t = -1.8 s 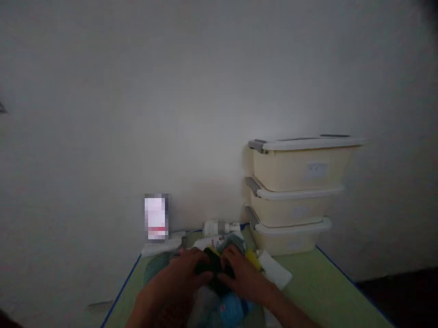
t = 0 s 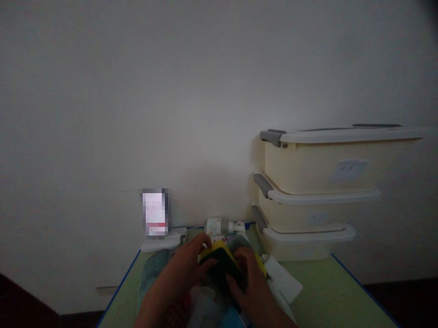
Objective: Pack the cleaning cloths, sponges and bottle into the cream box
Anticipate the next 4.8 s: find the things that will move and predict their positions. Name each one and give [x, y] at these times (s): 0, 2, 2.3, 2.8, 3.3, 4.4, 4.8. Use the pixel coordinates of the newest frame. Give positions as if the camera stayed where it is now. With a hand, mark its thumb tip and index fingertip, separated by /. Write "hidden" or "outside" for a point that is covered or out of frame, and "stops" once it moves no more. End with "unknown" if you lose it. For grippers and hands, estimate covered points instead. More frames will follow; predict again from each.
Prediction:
yellow and green sponge: [222, 266] [213, 286] [216, 274] [220, 292] outside hidden hidden
pink cleaning cloth: hidden [183, 272] [182, 280] [186, 262] [201, 282] outside [212, 298]
left hand: [211, 261]/[210, 250] [187, 294]/[191, 273] [179, 276]/[176, 273] [177, 254]/[180, 252] [184, 264]/[187, 262] [181, 267]/[188, 249] [187, 270]/[185, 265]
right hand: [235, 276]/[235, 258] outside/[222, 291] [223, 284]/[234, 285] [224, 269]/[226, 242] [214, 258]/[214, 258] outside/[198, 299] [207, 287]/[207, 272]

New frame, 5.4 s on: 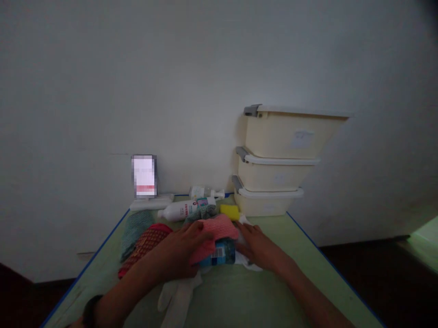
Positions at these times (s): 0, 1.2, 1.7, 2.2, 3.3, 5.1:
pink cleaning cloth: [214, 234] [203, 244] stops
cream plastic box: [293, 136] [284, 138] [288, 124] [204, 180] [207, 225] [201, 231]
white box lid with grey handle: [295, 110] [292, 111] [298, 87] [201, 136] [206, 194] [201, 196]
left hand: [195, 265]/[214, 240] [260, 115]/[234, 111] [251, 96]/[251, 83] [127, 152]/[131, 140] [167, 188]/[163, 202] [166, 186]/[164, 188]
right hand: [237, 245]/[232, 224] [365, 111]/[343, 119] [387, 85]/[339, 92] [300, 148]/[262, 134] [241, 186]/[238, 186] [255, 168]/[244, 175]

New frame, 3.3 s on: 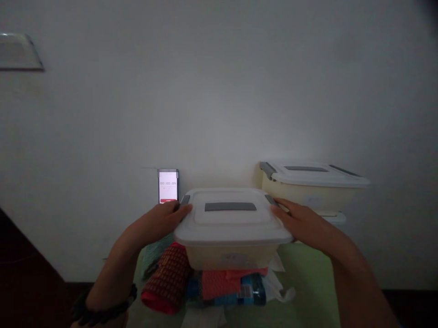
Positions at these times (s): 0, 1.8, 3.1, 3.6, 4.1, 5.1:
cream plastic box: [231, 248] [224, 254] [225, 243] [225, 239] [219, 228] [209, 228]
white box lid with grey handle: [231, 212] [225, 215] [227, 208] [223, 202] [217, 200] [210, 205]
left hand: [193, 205]/[188, 218] [192, 201]/[188, 202] [182, 194]/[189, 203] [179, 189]/[186, 187] [172, 181]/[178, 185] [176, 182]/[172, 182]
right hand: [271, 206]/[265, 205] [286, 187]/[273, 195] [266, 203]/[261, 201] [264, 199]/[262, 181] [264, 198]/[266, 174] [255, 198]/[252, 187]

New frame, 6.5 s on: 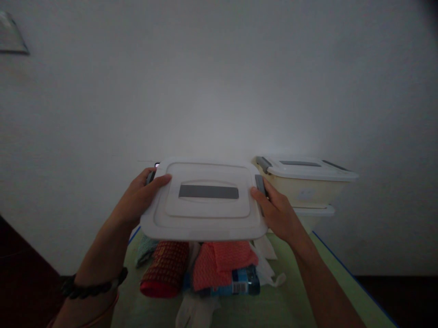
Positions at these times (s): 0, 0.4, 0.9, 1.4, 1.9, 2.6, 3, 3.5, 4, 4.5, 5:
cream plastic box: [205, 220] [206, 221] [206, 219] [206, 220] [206, 220] [208, 219] [212, 226] [218, 230] [224, 237] stops
white box lid with grey handle: [207, 197] [208, 197] [208, 197] [207, 196] [208, 196] [209, 192] [217, 199] [222, 208] [228, 218] stops
left hand: [174, 177]/[168, 175] [173, 177]/[168, 174] [174, 178]/[168, 175] [172, 177]/[168, 175] [174, 177]/[168, 174] [168, 173]/[162, 170] [176, 175]/[167, 170] [187, 179]/[180, 174] [200, 184]/[191, 180] [200, 186]/[192, 182] [201, 188]/[195, 184]
right hand: [253, 188]/[248, 181] [254, 188]/[249, 180] [255, 187]/[250, 176] [263, 184]/[256, 177] [264, 188]/[262, 171] [266, 191]/[265, 168] [244, 204]/[245, 179] [226, 215]/[225, 198] [221, 220]/[235, 213] [222, 221]/[235, 215] [223, 221]/[235, 217]

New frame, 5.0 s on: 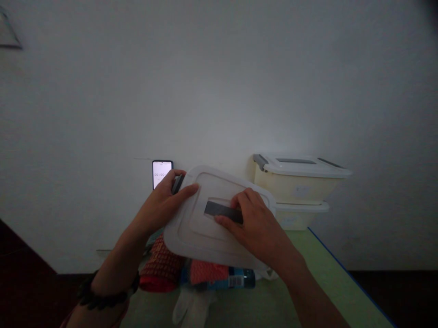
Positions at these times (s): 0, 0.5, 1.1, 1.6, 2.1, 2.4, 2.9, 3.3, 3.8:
right hand: [219, 217]/[231, 213] [218, 220]/[233, 216] [219, 219]/[233, 216] [213, 219]/[227, 216] [213, 220]/[226, 217] [213, 218]/[225, 220] stops

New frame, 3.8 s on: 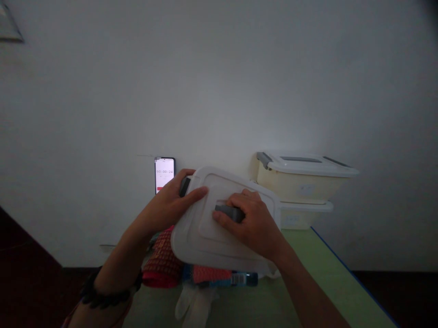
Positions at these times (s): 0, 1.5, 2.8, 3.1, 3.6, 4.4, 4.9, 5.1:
cream plastic box: [227, 236] [225, 235] [214, 207] [211, 201] [208, 201] [203, 197] stops
white box lid with grey handle: [229, 218] [227, 218] [329, 240] [337, 260] [314, 266] [305, 266] [333, 270] [329, 274]
left hand: [205, 188]/[202, 178] [201, 183]/[201, 178] [195, 181]/[184, 173] [189, 177]/[181, 169] [186, 177]/[176, 166] [178, 173]/[167, 165] stops
right hand: [216, 214]/[228, 219] [214, 216]/[226, 216] [306, 212]/[327, 234] [309, 234]/[318, 248] [285, 250]/[286, 242] [280, 248]/[284, 247] [301, 252]/[304, 258] [304, 256]/[306, 262]

